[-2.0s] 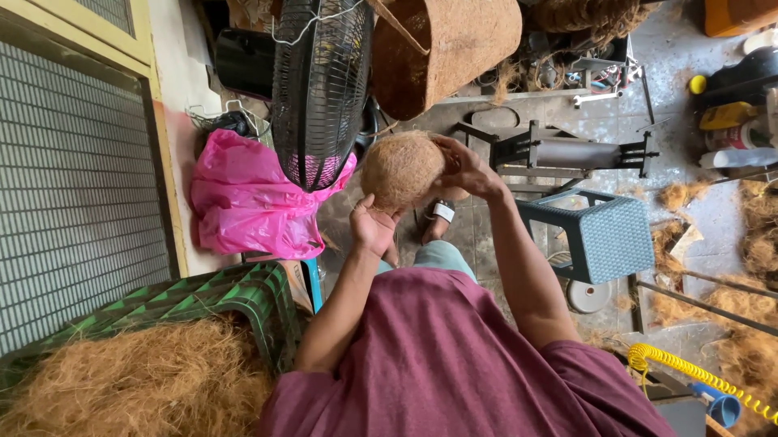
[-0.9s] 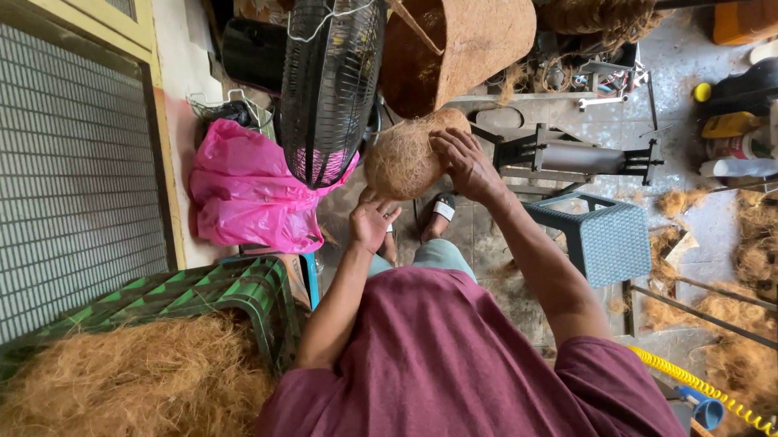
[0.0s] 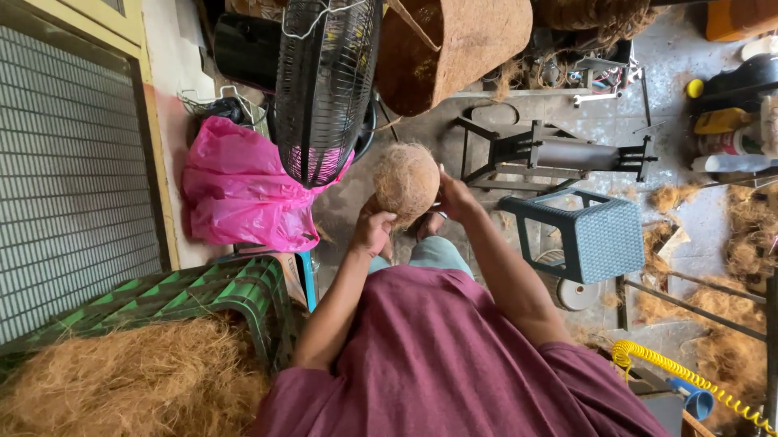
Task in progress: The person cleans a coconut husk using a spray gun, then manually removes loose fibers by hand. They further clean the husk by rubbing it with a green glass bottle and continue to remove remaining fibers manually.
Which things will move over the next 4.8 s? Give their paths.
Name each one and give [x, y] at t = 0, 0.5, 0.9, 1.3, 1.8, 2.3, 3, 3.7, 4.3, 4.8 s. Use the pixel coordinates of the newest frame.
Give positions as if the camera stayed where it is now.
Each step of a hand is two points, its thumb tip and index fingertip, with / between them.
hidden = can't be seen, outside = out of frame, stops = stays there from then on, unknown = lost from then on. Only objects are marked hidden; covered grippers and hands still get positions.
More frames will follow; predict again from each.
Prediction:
coconut fiber cap: [406, 180] [404, 168] [399, 171] [401, 176] [404, 183] [405, 177] [404, 172] [403, 170] [485, 209] [603, 307]
left hand: [396, 214]/[392, 193] [381, 214]/[385, 206] [375, 216]/[381, 203] [387, 226]/[397, 209] [365, 183]/[373, 172] [382, 176]/[382, 170] [381, 174]/[376, 175] [381, 171]/[376, 170] [478, 240]/[488, 228] [590, 296]/[605, 296]
right hand: [439, 165]/[424, 178] [439, 163]/[423, 177] [480, 176]/[460, 191] [430, 154]/[414, 170] [426, 153]/[413, 167] [436, 155]/[427, 164] [435, 152]/[423, 157] [435, 151]/[424, 156] [543, 194]/[514, 184] [643, 318]/[633, 298]

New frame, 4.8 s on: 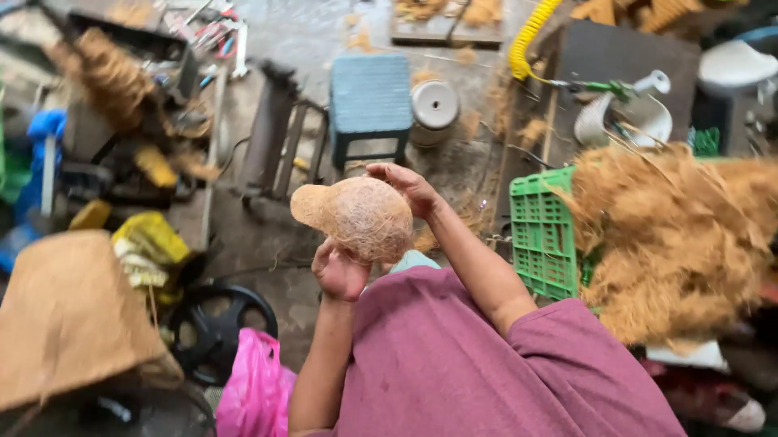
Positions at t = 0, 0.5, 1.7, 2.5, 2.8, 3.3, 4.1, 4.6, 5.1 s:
coconut fiber cap: [361, 216] [470, 157] [574, 109] [557, 84] [544, 82] [530, 66] [514, 71] [505, 63] [499, 73]
green glass bottle: hidden [614, 251] [602, 252] [728, 127] [667, 42] [649, 37] [649, 16] [614, 24] [606, 50]
left hand: [333, 245]/[346, 217] [423, 156]/[463, 152] [533, 86]/[574, 102] [502, 62]/[549, 64] [486, 65]/[541, 68] [469, 67]/[537, 59] [464, 79]/[523, 77] [484, 69]/[536, 66] [459, 82]/[518, 79]
right hand: [386, 167]/[368, 167] [527, 157]/[516, 153] [583, 278]/[594, 273] [702, 179]/[689, 172] [621, 126]/[633, 102] [587, 138]/[617, 92] [626, 101]/[614, 83] [556, 133]/[581, 80] [559, 142]/[579, 98]

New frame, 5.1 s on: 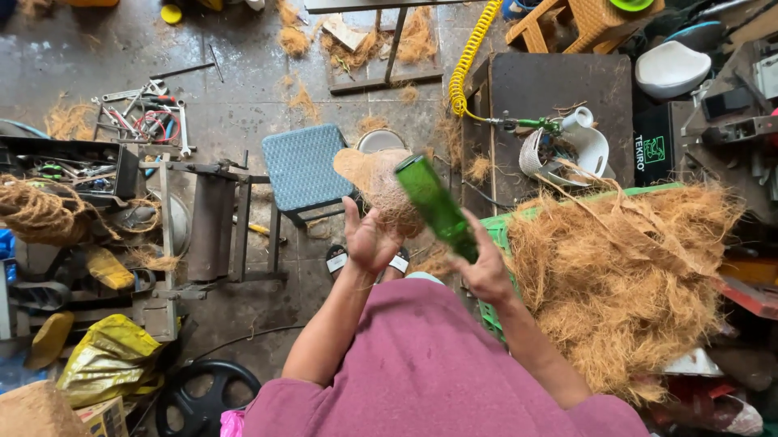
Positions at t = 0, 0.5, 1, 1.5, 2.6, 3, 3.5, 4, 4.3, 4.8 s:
coconut fiber cap: [379, 186] [396, 178] [405, 202] [387, 190] [389, 191] [386, 188] [404, 193] [376, 197] [404, 187] [372, 189]
green glass bottle: [435, 206] [407, 227] [460, 187] [439, 191] [445, 183] [444, 181] [393, 222] [437, 194] [388, 234] [411, 216]
left hand: [341, 200]/[399, 189] [351, 202]/[389, 192] [388, 208]/[394, 192] [349, 206]/[414, 196] [345, 200]/[390, 182] [347, 195]/[387, 181] [351, 208]/[389, 198] [343, 200]/[376, 182] [346, 193]/[378, 177] [319, 201]/[346, 188]
right hand: [443, 255]/[457, 206] [431, 280]/[435, 226] [483, 225]/[479, 203] [462, 236]/[471, 206] [470, 226]/[473, 197] [463, 229]/[473, 199] [423, 270]/[416, 230] [450, 240]/[460, 200] [416, 272]/[420, 232] [458, 226]/[442, 221]

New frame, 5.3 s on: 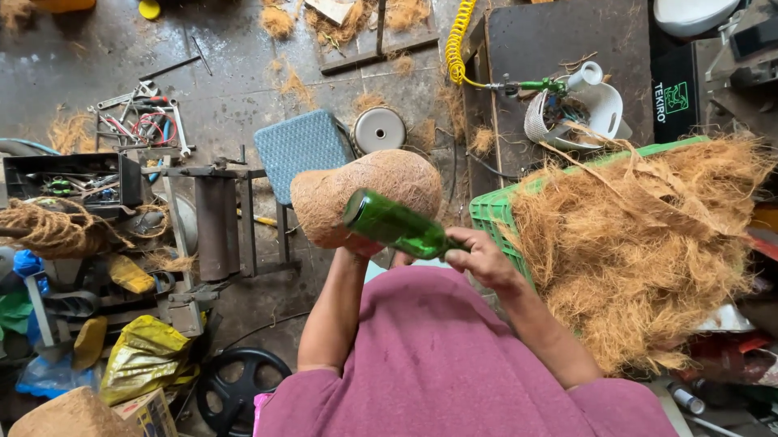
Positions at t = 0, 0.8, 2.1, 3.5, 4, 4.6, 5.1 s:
coconut fiber cap: [365, 188] [363, 204] [416, 176] [406, 190] [409, 192] [441, 179] [418, 185]
green glass bottle: [396, 225] [451, 179] [393, 211] [475, 155] [470, 140] [412, 204] [506, 127]
left hand: [306, 209]/[330, 193] [342, 183]/[365, 167] [340, 184]/[395, 164] [366, 189]/[393, 165] [415, 208]/[423, 200] [360, 180]/[400, 181] [371, 177]/[397, 158]
right hand: [441, 252]/[436, 252] [471, 219]/[459, 219] [435, 250]/[427, 224] [465, 205]/[472, 186] [456, 193]/[458, 169] [446, 251]/[447, 219] [490, 183]/[489, 167]

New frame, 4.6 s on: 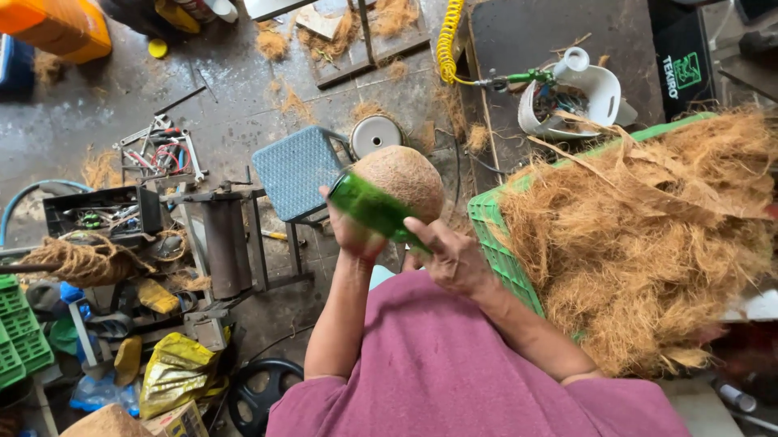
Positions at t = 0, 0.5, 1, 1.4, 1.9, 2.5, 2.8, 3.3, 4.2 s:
coconut fiber cap: [399, 182] [384, 188] [361, 157] [352, 127] [335, 136] [347, 125] [350, 105] [340, 111] [348, 83]
green glass bottle: [374, 209] [468, 123] [424, 113] [336, 154] [383, 84] [395, 56] [407, 48] [403, 51] [366, 114]
left hand: [319, 189]/[355, 187] [336, 184]/[360, 164] [358, 167]/[367, 153] [324, 151]/[350, 143] [297, 136]/[316, 116] [305, 128]/[324, 105] [297, 131]/[338, 88] [316, 161]/[337, 111] [294, 131]/[326, 89]
right hand: [413, 253]/[408, 221] [455, 181]/[457, 164] [401, 168]/[409, 148] [367, 199]/[354, 170] [386, 144]/[393, 128] [388, 121]/[393, 96] [374, 100]/[382, 84] [376, 116]/[389, 91] [410, 156]/[396, 86]

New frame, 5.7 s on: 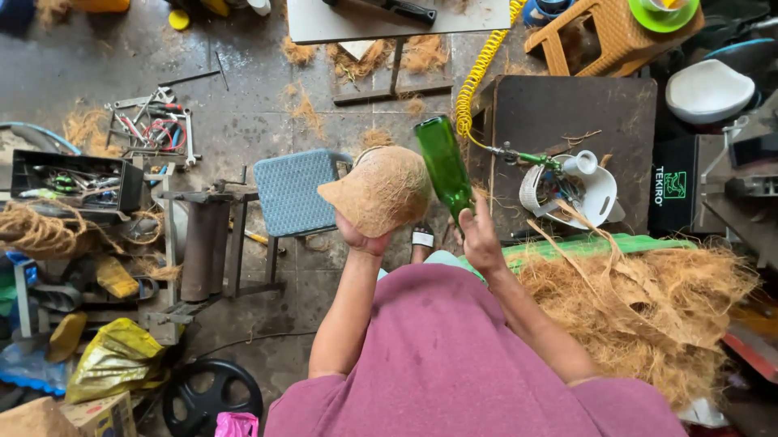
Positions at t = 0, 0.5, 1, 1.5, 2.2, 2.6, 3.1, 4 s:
coconut fiber cap: [382, 189] [392, 177] [388, 206] [360, 200] [370, 214] [368, 214] [374, 212] [374, 190]
green glass bottle: [445, 166] [406, 209] [436, 149] [408, 171] [417, 178] [410, 187] [415, 194] [412, 174]
left hand: [332, 191]/[360, 167] [341, 188]/[383, 164] [334, 213]/[384, 182] [313, 211]/[353, 185] [316, 222]/[370, 197] [314, 218]/[369, 194] [315, 213]/[375, 195] [320, 207]/[377, 183]
right hand: [465, 209]/[461, 187] [429, 252]/[436, 207] [433, 200]/[432, 179] [430, 221]/[430, 192] [457, 198]/[444, 214] [445, 224]/[444, 189] [437, 242]/[444, 192] [452, 211]/[447, 173]

